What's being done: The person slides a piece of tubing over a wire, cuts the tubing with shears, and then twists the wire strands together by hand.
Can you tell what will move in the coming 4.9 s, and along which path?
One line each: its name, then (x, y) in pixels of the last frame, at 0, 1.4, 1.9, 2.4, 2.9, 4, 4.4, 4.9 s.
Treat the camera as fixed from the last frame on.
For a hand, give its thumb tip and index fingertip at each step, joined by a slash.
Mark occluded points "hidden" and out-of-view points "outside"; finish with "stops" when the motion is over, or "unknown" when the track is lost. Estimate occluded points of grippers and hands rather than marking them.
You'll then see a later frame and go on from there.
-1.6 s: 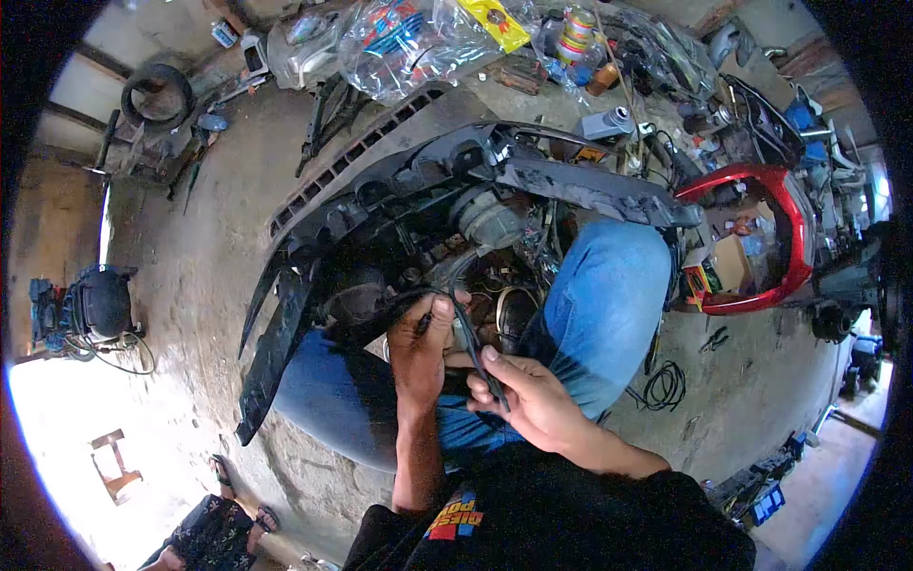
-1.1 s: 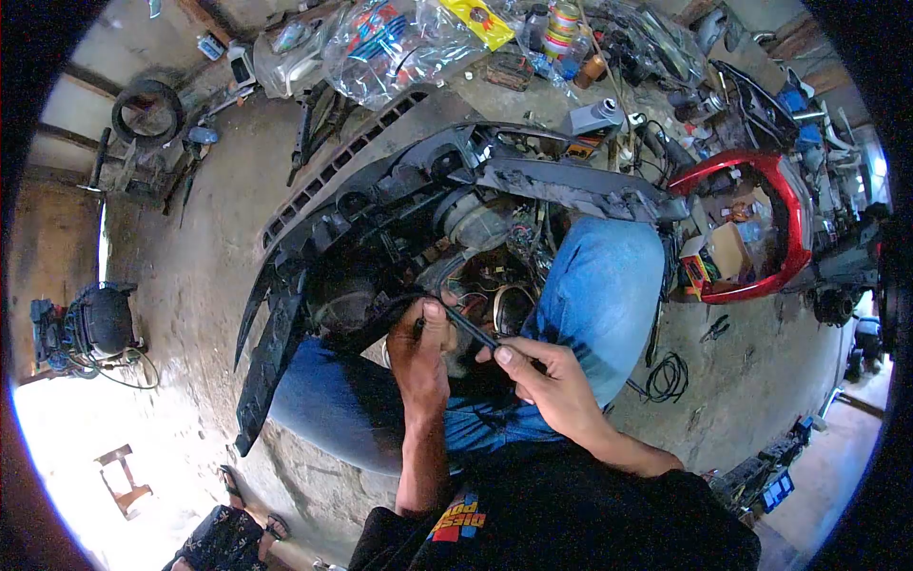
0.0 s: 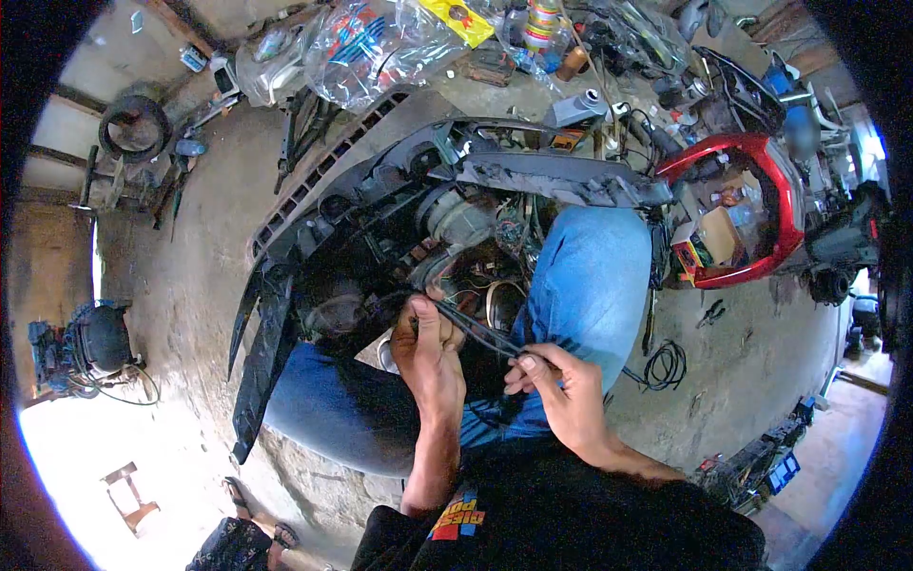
long black sleeved cable: (468, 325) (472, 320) (471, 317) (472, 315) (474, 315) (443, 306) stops
short black tubing piece: hidden hidden hidden hidden hidden (520, 384) (514, 358) (493, 355)
left hand: (417, 297)/(441, 291) (418, 297)/(441, 299) (415, 300)/(441, 292) (416, 300)/(435, 281) (418, 299)/(439, 286) (529, 368)/(520, 351) (505, 359)/(510, 335) (519, 348)/(510, 334)
right hand: (524, 359)/(516, 362) (503, 350)/(506, 323) (507, 348)/(505, 325) (533, 343)/(532, 326) (535, 343)/(543, 334) (543, 346)/(550, 339) (540, 347)/(549, 337) (547, 346)/(550, 330)

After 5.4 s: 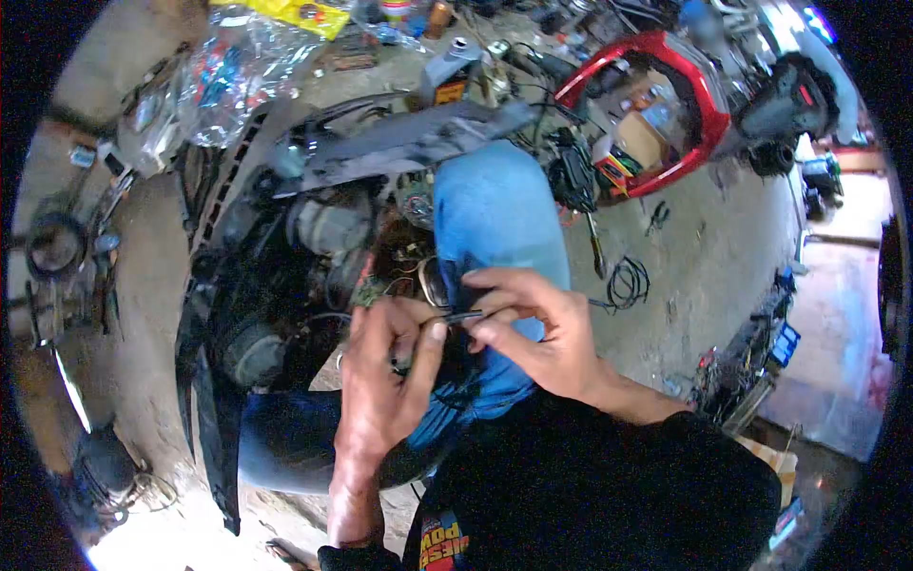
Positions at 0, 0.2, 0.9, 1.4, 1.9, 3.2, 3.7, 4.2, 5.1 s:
orange-handled shears: hidden (586, 360) (586, 360) (577, 359) (587, 373) (461, 372) (454, 368) (455, 369) (464, 360)
short black tubing piece: (399, 365) (388, 369) (364, 367) (362, 362) (355, 351) (358, 352) (363, 345) (368, 346) (377, 350)
left hand: (435, 327)/(420, 326) (426, 330)/(396, 347) (421, 327)/(392, 353) (416, 321)/(387, 347) (412, 321)/(379, 346) (422, 326)/(391, 348) (425, 324)/(391, 349) (424, 323)/(385, 350) (432, 321)/(413, 334)
right hand: (501, 313)/(493, 284) (619, 237)/(608, 223) (588, 259)/(593, 256) (566, 367)/(565, 372) (591, 368)/(588, 368) (460, 406)/(480, 371) (457, 394)/(490, 354) (455, 387)/(486, 362) (450, 383)/(484, 368)

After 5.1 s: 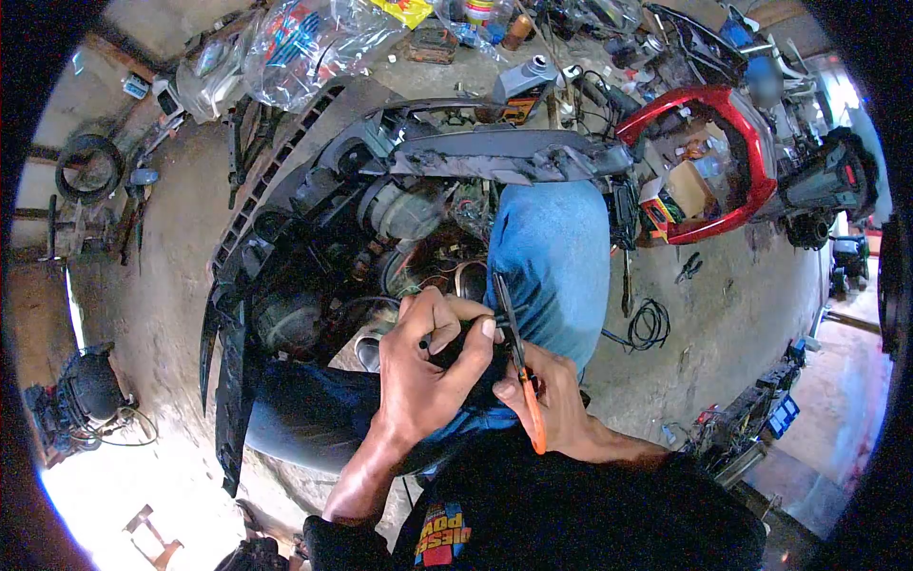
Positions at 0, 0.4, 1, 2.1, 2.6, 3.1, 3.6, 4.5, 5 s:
orange-handled shears: (522, 368) (573, 372) (610, 385) hidden hidden hidden hidden hidden hidden
short black tubing piece: (425, 343) (410, 348) (379, 407) hidden hidden hidden (426, 361) (483, 335) (492, 329)
short blue and black wire lead: hidden hidden hidden hidden hidden (466, 377) (511, 348) (553, 335) (543, 334)
left hand: (484, 326)/(463, 334) (480, 325)/(455, 342) (415, 363)/(394, 366) (381, 312)/(393, 303) (349, 378)/(368, 376) (360, 373)/(378, 356) (409, 361)/(418, 345) (475, 337)/(466, 306) (483, 336)/(468, 309)
right hand: (484, 387)/(516, 379) (550, 383)/(548, 365) (606, 374)/(612, 372) (499, 382)/(483, 348) (470, 421)/(488, 405) (469, 391)/(468, 371) (503, 358)/(499, 340) (544, 348)/(527, 344) (547, 342)/(519, 349)

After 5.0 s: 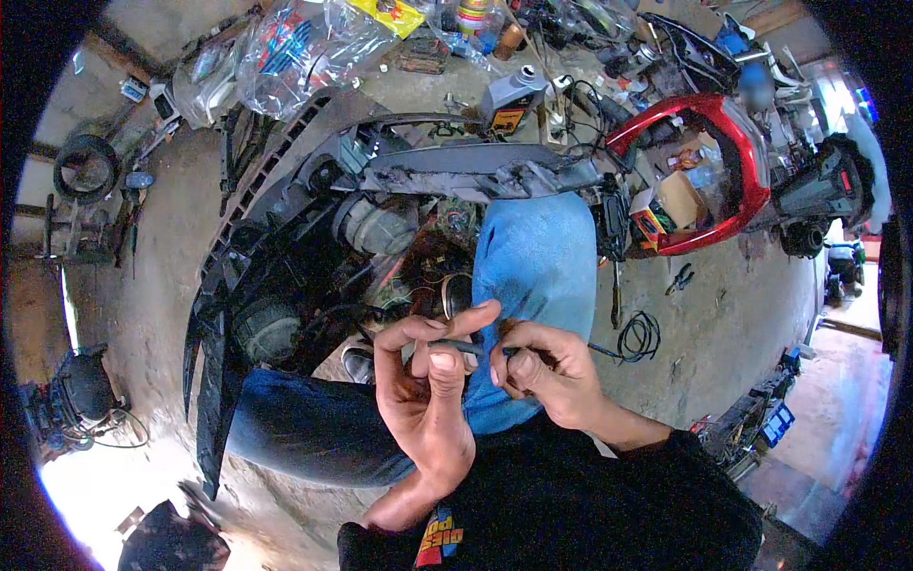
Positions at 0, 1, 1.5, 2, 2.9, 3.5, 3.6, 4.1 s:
short black tubing piece: (456, 347) (478, 340) (479, 337) (473, 338) stops
left hand: (444, 355)/(434, 327) (456, 338)/(463, 316) (457, 333)/(458, 315) (452, 333)/(453, 319) stops
right hand: (517, 360)/(490, 366) (507, 354)/(471, 327) (510, 347)/(472, 323) (507, 345)/(469, 326) (507, 338)/(465, 322) stops

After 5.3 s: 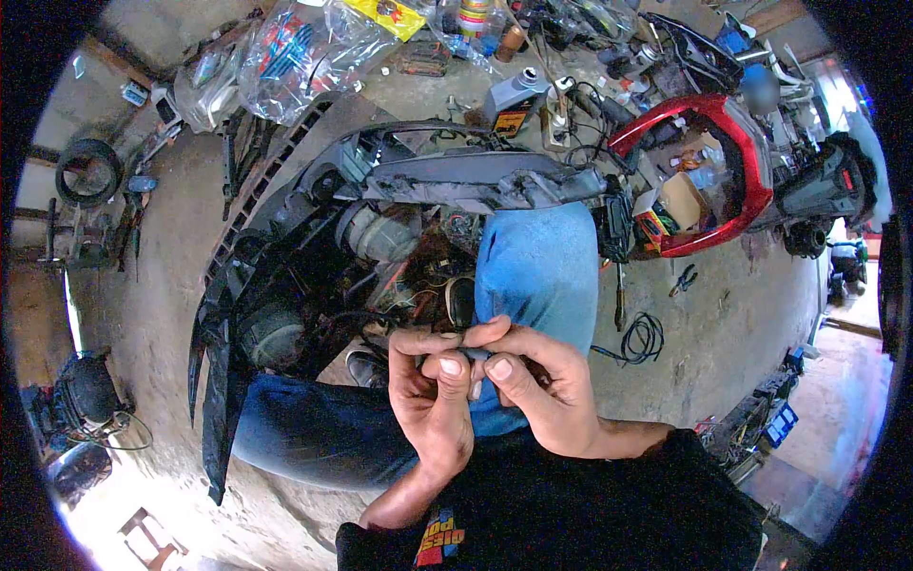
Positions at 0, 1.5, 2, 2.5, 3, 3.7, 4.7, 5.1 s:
short blue and black wire lead: hidden (432, 341) (438, 340) (452, 337) (453, 343) (458, 352) (455, 398) (469, 398)
left hand: (455, 361)/(442, 341) (449, 344)/(445, 336) (451, 341)/(446, 332) (469, 341)/(461, 333) (479, 348)/(475, 343) (456, 361)/(470, 340) (459, 403)/(455, 381) (461, 396)/(445, 383)
right hand: (491, 366)/(474, 359) (478, 357)/(471, 355) (484, 353)/(474, 347) (480, 360)/(470, 350) (481, 371)/(478, 356) (485, 360)/(468, 398) (468, 411)/(466, 396) (478, 408)/(473, 398)

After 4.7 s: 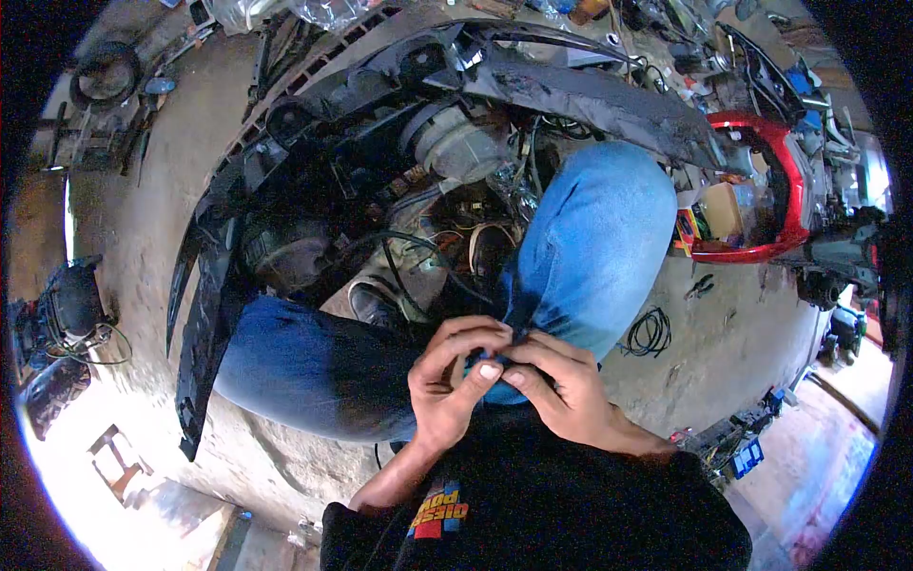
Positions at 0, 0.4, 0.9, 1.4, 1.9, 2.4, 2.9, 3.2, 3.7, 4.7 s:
long black sleeved cable: (421, 243) (421, 243) (421, 243) (421, 243) (421, 243) (421, 243) (421, 243) (422, 248) (449, 264) (444, 258)
short blue and black wire lead: (494, 358) (517, 362) (529, 361) (531, 365) (520, 358) (517, 351) (517, 347) (531, 337) (553, 349) (543, 344)
left hand: (499, 364)/(498, 338) (509, 359)/(500, 341) (521, 368)/(520, 351) (522, 376)/(521, 363) (516, 362)/(512, 348) (510, 361)/(508, 342) (428, 300)/(436, 303) (474, 297)/(469, 291) (522, 337)/(530, 332) (520, 332)/(526, 331)
right hand: (505, 375)/(505, 358) (523, 375)/(516, 361) (531, 372)/(521, 366) (537, 374)/(527, 361) (530, 366)/(523, 353) (519, 359)/(512, 345) (522, 354)/(513, 341) (532, 345)/(526, 333) (555, 357)/(555, 342) (545, 352)/(545, 333)

